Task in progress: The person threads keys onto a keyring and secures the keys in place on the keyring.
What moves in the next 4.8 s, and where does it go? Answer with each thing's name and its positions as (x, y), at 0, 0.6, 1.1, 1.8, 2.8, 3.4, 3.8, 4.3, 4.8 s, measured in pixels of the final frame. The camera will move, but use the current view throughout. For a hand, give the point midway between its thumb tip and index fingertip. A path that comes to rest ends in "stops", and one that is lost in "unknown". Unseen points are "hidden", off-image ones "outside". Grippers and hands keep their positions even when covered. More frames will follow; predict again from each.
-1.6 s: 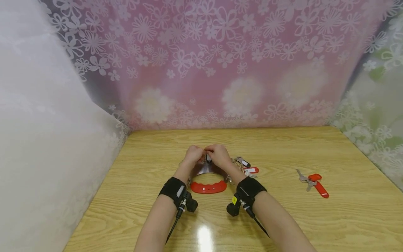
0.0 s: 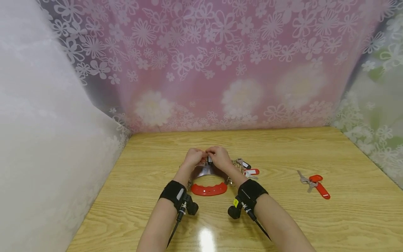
key with black tag: (210, 159) (210, 158) (211, 158) (210, 159) (212, 159) (212, 159) (211, 158) (215, 158) (219, 157)
right hand: (209, 152) (209, 152) (212, 151) (211, 152) (212, 151) (212, 151) (212, 150) (214, 150) (218, 150)

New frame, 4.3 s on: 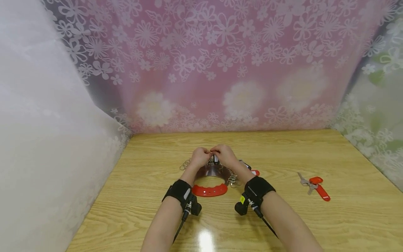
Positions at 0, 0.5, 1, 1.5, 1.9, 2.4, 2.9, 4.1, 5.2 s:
key with black tag: (215, 159) (220, 158) (219, 155) (221, 156) (222, 156) stops
left hand: (214, 156) (214, 157) (216, 156) (197, 156) (199, 159) (205, 160) (206, 160) (202, 156) (204, 156)
right hand: (214, 151) (218, 151) (220, 151) (220, 153) (222, 155) (233, 156) (264, 161) (316, 179) (322, 184)

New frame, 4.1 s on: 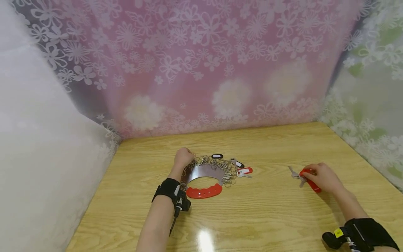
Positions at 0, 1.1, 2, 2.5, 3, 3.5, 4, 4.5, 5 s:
key with red tag: (313, 185) (309, 185) (306, 159) (285, 142) (237, 147) (222, 157) (210, 165) (209, 166) (205, 164)
left hand: (194, 157) (197, 157) (197, 157) (201, 156) (204, 158) stops
right hand: (306, 172) (312, 176) (310, 150) (279, 130) (231, 138) (209, 152) (205, 155) stops

